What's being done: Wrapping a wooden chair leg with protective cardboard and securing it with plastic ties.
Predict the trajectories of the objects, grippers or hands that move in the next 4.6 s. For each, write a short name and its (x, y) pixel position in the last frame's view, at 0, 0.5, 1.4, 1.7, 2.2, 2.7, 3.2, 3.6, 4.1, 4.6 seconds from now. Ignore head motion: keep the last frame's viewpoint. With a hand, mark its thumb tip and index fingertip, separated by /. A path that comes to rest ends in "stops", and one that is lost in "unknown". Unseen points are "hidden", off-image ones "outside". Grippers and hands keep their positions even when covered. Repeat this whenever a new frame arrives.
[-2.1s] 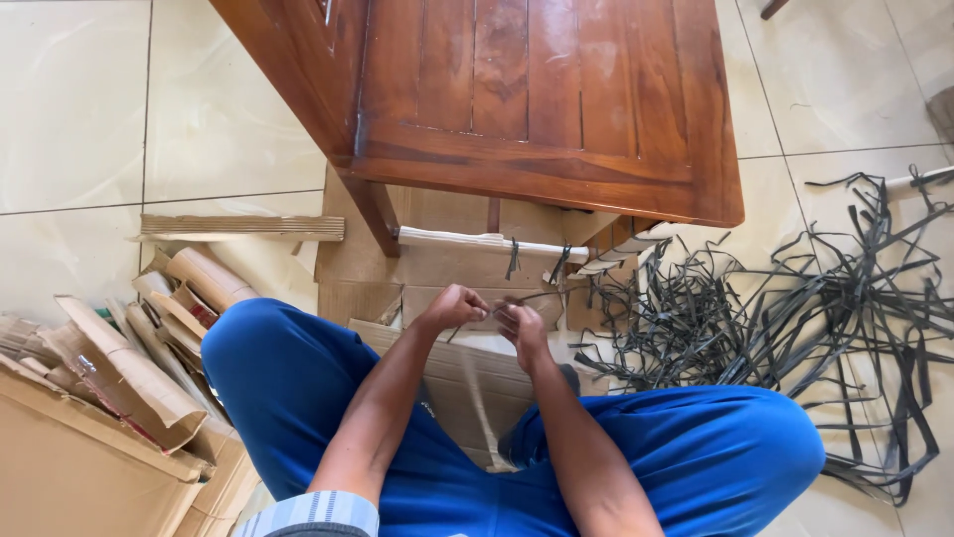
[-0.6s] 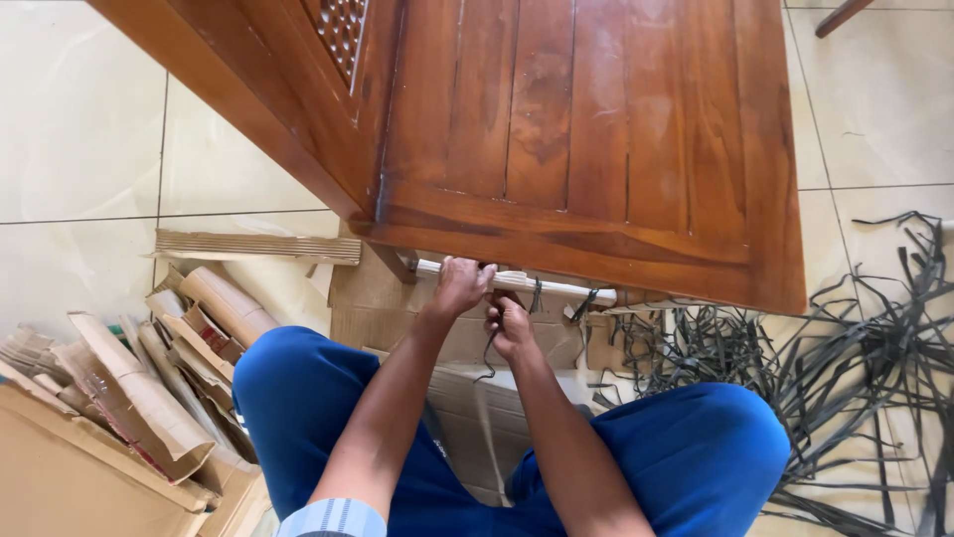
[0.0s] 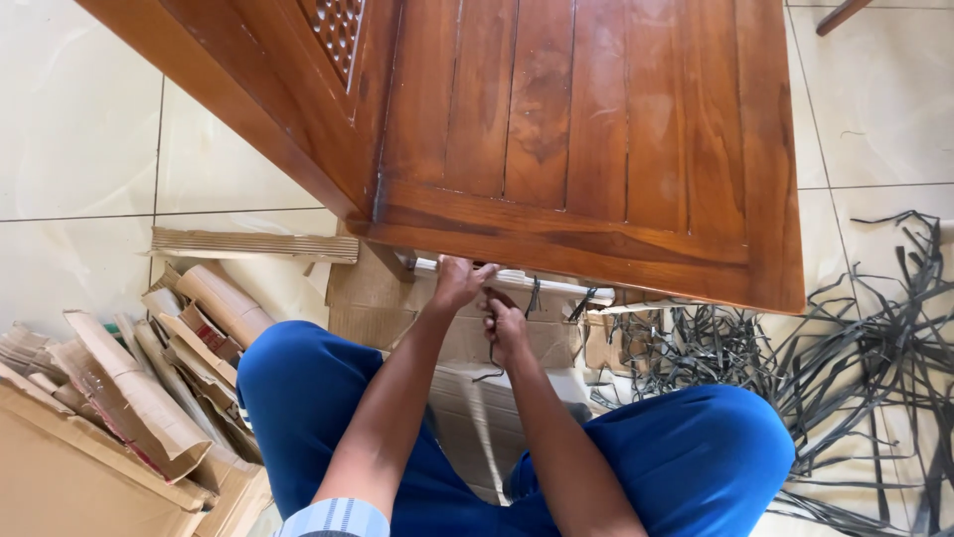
black plastic tie: (490, 321) (495, 272) (494, 278) (494, 280) (495, 282) (490, 287) (494, 283) (506, 275) (511, 278) (497, 274)
left hand: (495, 272)/(485, 258) (493, 274)/(492, 271) (491, 265)/(488, 269) (491, 264)/(491, 263) (493, 266)/(497, 263) (493, 259)/(496, 260) (497, 275)/(500, 268) (499, 280)/(505, 272) (496, 282)/(499, 276) (494, 276)/(500, 267)
right hand: (489, 297)/(487, 292) (510, 265)/(505, 274) (507, 289)/(496, 303) (494, 299)/(501, 290) (489, 295)/(491, 286) (486, 296)/(487, 293) (495, 301)/(492, 288) (497, 295)/(493, 292) (508, 280)/(510, 285) (495, 284)/(496, 282)

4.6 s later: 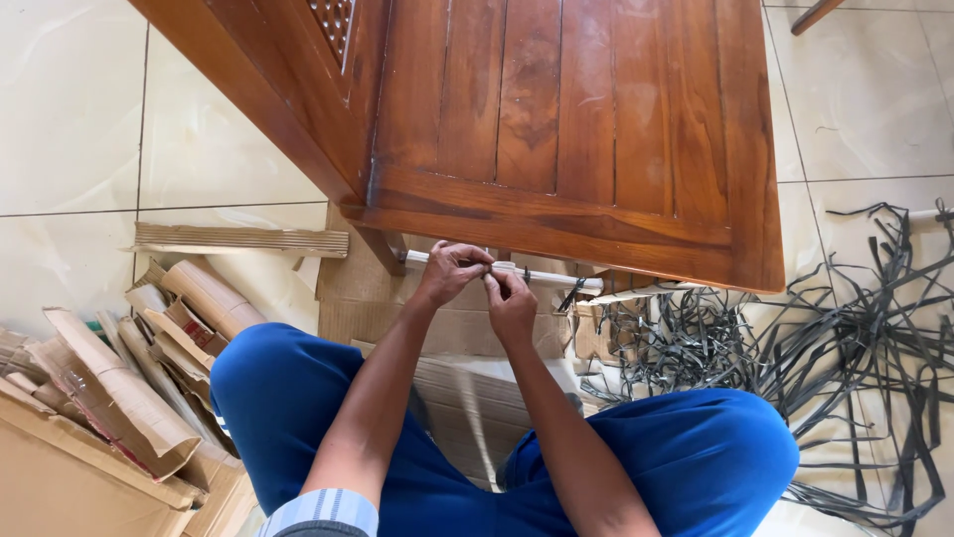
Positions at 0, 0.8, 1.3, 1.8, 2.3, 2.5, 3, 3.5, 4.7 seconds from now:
left hand: (484, 271)/(490, 261) (483, 274)/(483, 270) (474, 253)/(469, 261) (481, 261)/(475, 266) (485, 267)/(481, 270) (487, 261)/(482, 264) (481, 270)/(482, 266) stops

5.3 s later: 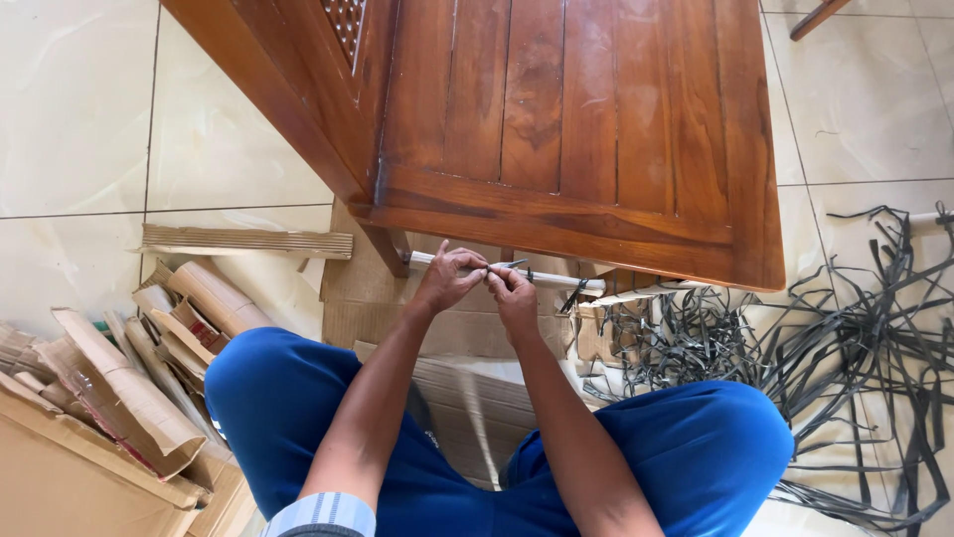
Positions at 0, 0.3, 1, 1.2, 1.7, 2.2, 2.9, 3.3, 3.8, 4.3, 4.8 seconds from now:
wooden chair: (525, 130) (525, 130) (525, 130) (525, 130) (525, 130) (525, 130) (525, 130) (525, 130) (525, 130) (527, 121) (535, 112)
left hand: (482, 274)/(487, 270) (482, 273)/(486, 271) (485, 275)/(482, 272) (484, 274)/(484, 272) (476, 270)/(480, 267) (478, 263)/(482, 260) (479, 260)/(481, 256) (476, 264)/(482, 258) (451, 260)/(451, 252) (394, 233)/(370, 215) (405, 227)/(393, 210)
right hand: (491, 275)/(486, 268) (489, 276)/(485, 268) (489, 280)/(489, 271) (488, 279)/(487, 272) (487, 288)/(489, 286) (487, 300)/(486, 300) (486, 306)/(486, 309) (500, 319)/(500, 321) (642, 285)/(648, 293) (640, 273)/(679, 277) (651, 256)/(683, 257)

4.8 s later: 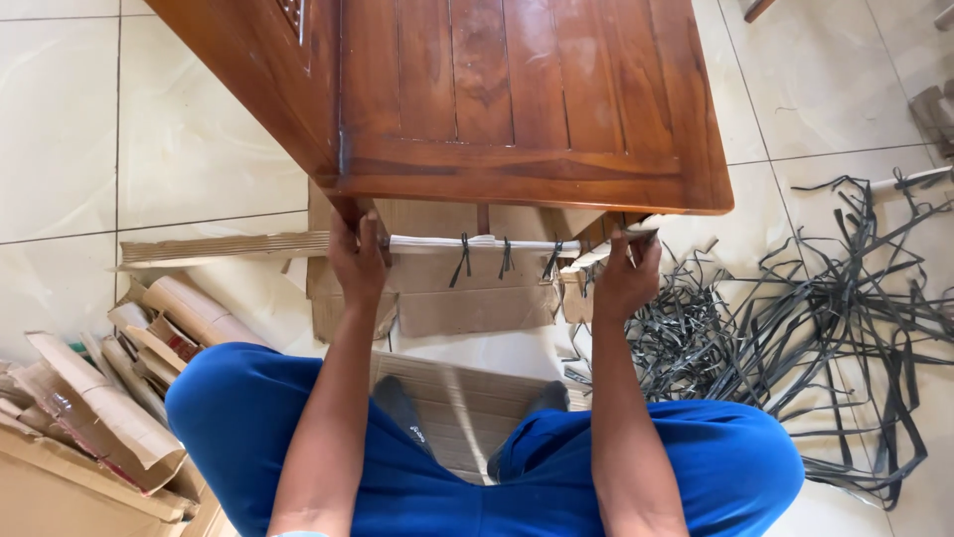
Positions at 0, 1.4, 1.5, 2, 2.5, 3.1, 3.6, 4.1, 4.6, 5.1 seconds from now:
wooden chair: (480, 92) (516, 143) (516, 143) (516, 143) (516, 143) (516, 143) (516, 143) (506, 125) (520, 97) (541, 95)
black plastic tie: hidden hidden hidden (618, 339) (595, 341) (516, 320) (502, 273) (612, 269) (635, 244) (653, 220)
left hand: (374, 217)/(361, 201) (518, 345)/(514, 328) (521, 339)/(518, 323) (520, 342)/(519, 328) (500, 342)/(500, 329) (521, 311)/(520, 313) (420, 267)/(407, 265) (397, 231)/(376, 210) (422, 216)/(388, 191) (463, 253)/(428, 224)
right hand: (613, 230)/(644, 228) (653, 347)/(669, 326) (655, 353)/(669, 338) (622, 340)/(621, 334) (590, 347)/(587, 351) (519, 331)/(519, 330) (586, 266)/(591, 263) (636, 220)/(662, 226) (637, 178)/(666, 186) (661, 158)/(684, 159)

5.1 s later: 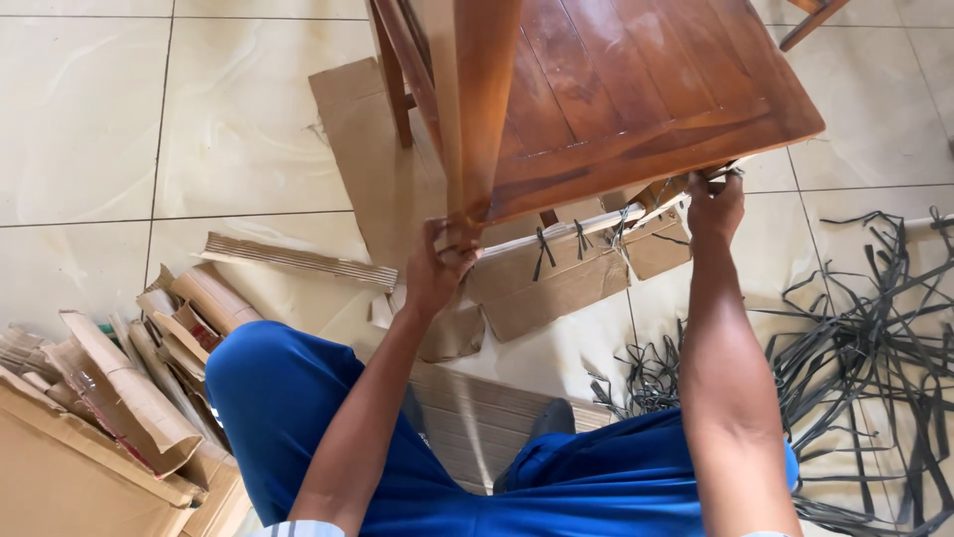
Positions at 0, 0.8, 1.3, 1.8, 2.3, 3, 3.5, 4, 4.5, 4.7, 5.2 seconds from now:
black plastic tie: (678, 239) (509, 287) (504, 302) (499, 317) (493, 266) (484, 277) (490, 284) (492, 283) (490, 286) (491, 278) (489, 271)
left hand: (482, 254)/(449, 223) (511, 285)/(511, 249) (521, 279)/(496, 262) (505, 277)/(504, 277) (491, 264)/(490, 256) (484, 283)/(486, 277) (486, 289)/(487, 288) (491, 292)/(490, 289) (492, 290)/(489, 285) (491, 289)/(490, 285) (499, 285)/(496, 282)
right hand: (691, 176)/(714, 178) (503, 288)/(504, 284) (498, 276)/(498, 276) (497, 277)/(495, 282) (496, 286)/(494, 283) (493, 282)/(492, 286) (489, 251)/(485, 266) (500, 278)/(506, 262) (485, 279)/(485, 270) (484, 278)/(485, 275) (499, 294)/(492, 294)

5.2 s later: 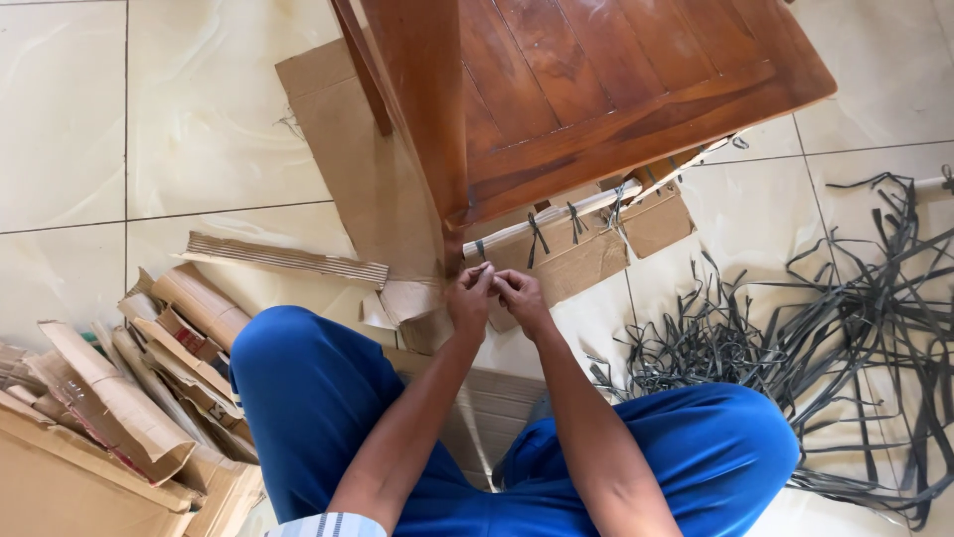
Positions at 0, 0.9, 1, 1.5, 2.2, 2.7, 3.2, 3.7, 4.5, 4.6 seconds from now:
black plastic tie: (481, 255) (480, 259) (479, 259) (477, 257) (502, 265) stops
left hand: (492, 269)/(489, 266) (489, 287)/(490, 280) (487, 290)/(491, 279) (478, 282)/(482, 280) (499, 254)/(495, 255) (500, 254)/(488, 255) (489, 258)/(488, 259) (490, 262)/(490, 257) (499, 268)/(485, 248) (502, 264)/(486, 244)
right hand: (492, 279)/(485, 279) (480, 264)/(483, 267) (482, 261)/(484, 265) (487, 265)/(484, 264) (494, 265)/(491, 266) (499, 266)/(494, 265) (497, 272)/(490, 268) (500, 268)/(489, 266) (497, 265)/(492, 264) (492, 270)/(490, 270)

